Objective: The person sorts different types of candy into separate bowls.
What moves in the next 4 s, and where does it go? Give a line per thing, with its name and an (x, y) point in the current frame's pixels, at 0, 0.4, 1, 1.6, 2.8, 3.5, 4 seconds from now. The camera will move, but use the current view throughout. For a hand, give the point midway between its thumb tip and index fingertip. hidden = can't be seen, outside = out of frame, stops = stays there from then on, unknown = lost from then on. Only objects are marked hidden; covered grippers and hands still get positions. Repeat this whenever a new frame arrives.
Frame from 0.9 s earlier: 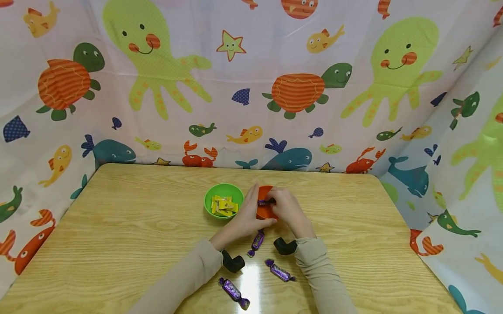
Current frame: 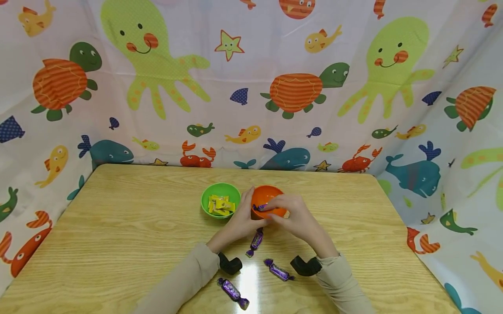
purple wrapped candy: (256, 242) (256, 242) (254, 245) (256, 247) (266, 214) (267, 210) (264, 210)
right hand: (268, 213) (270, 236) (263, 243) (264, 248) (274, 216) (275, 208) (273, 210)

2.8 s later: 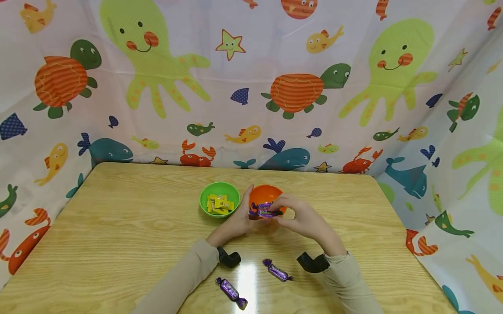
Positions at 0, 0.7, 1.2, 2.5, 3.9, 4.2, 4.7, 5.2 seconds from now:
purple wrapped candy: (230, 291) (230, 291) (230, 291) (230, 291) (231, 296) (231, 293) (243, 258) (262, 208)
right hand: (274, 216) (274, 209) (273, 210) (250, 239) (231, 295) (232, 294) (245, 258) (263, 210)

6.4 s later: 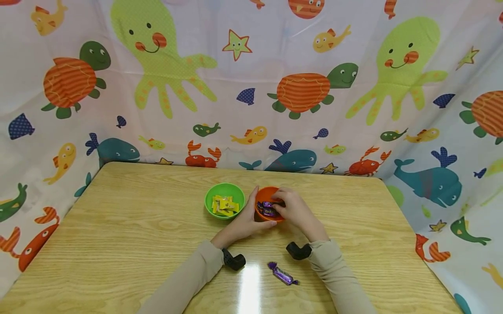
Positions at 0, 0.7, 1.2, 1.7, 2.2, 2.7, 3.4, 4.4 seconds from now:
purple wrapped candy: (283, 275) (283, 275) (283, 274) (282, 276) (281, 276) (280, 266) (277, 212) (269, 209)
right hand: (273, 202) (283, 223) (281, 271) (281, 275) (286, 276) (285, 265) (284, 213) (274, 211)

